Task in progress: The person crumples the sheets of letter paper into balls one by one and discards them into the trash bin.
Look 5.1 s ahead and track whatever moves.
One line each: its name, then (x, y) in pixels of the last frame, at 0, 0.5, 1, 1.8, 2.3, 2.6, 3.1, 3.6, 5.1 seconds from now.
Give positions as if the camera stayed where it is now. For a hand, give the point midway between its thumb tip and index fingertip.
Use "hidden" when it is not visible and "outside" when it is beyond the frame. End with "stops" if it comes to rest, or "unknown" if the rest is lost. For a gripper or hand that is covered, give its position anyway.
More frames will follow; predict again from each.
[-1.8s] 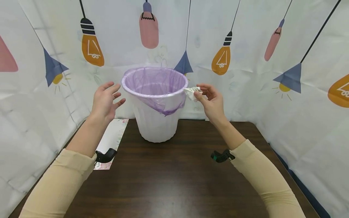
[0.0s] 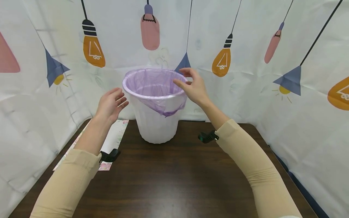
floral-bordered letter paper: (110, 141) (110, 141) (110, 141) (102, 145) (104, 153) (104, 157) (107, 167) (118, 175) (159, 178)
left hand: (114, 88) (101, 114) (91, 129) (89, 142) (87, 151) (86, 154) (91, 163) (101, 170) (145, 174)
right hand: (171, 75) (186, 84) (195, 107) (194, 126) (193, 128) (193, 129) (190, 133) (188, 135) (183, 150)

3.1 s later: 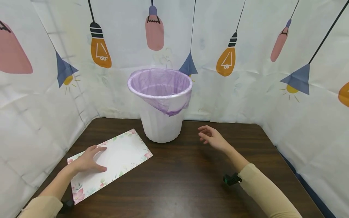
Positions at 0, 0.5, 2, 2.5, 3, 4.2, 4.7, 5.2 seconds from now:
floral-bordered letter paper: (111, 163) (121, 171) (161, 175) (171, 171) (175, 168) (182, 173) (182, 169) (181, 165)
left hand: (98, 160) (107, 168) (150, 172) (159, 169) (161, 165) (149, 158) (147, 158) (145, 159)
right hand: (194, 132) (192, 135) (187, 149) (190, 153) (193, 153) (199, 150) (204, 153) (205, 149)

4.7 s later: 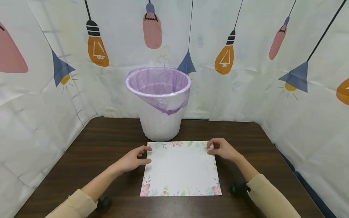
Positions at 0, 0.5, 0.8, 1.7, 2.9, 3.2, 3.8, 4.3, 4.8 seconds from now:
floral-bordered letter paper: (181, 168) (180, 164) (180, 162) (179, 159) (182, 153) (184, 154) (183, 155) (180, 152) (179, 151)
left hand: (146, 157) (143, 158) (144, 157) (158, 152) (160, 146) (168, 149) (172, 149) (169, 145) (167, 143)
right hand: (203, 152) (204, 148) (204, 146) (193, 143) (188, 134) (183, 136) (184, 132) (185, 131) (182, 139)

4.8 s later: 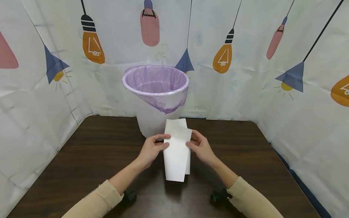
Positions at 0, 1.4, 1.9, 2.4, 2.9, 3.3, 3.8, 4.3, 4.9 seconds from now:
floral-bordered letter paper: (177, 150) (180, 131) (182, 132) (183, 133) (183, 132) (179, 136) (179, 135) (180, 135) (182, 134)
left hand: (164, 142) (163, 141) (161, 138) (164, 141) (167, 136) (172, 137) (171, 134) (167, 135) (170, 135)
right hand: (180, 138) (182, 138) (183, 135) (186, 132) (182, 135) (178, 141) (181, 135) stops

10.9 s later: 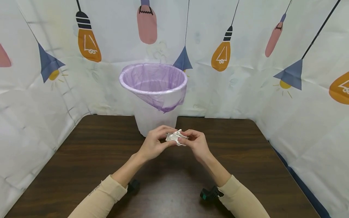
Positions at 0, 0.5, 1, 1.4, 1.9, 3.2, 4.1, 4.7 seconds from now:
floral-bordered letter paper: (176, 137) (175, 134) (176, 139) (175, 137) (177, 137) (195, 120) (202, 95) (194, 78)
left hand: (172, 139) (167, 133) (170, 138) (169, 137) (171, 137) (118, 95) (110, 77) (115, 78)
right hand: (174, 138) (175, 136) (175, 142) (173, 138) (175, 139) (193, 118) (201, 94) (194, 79)

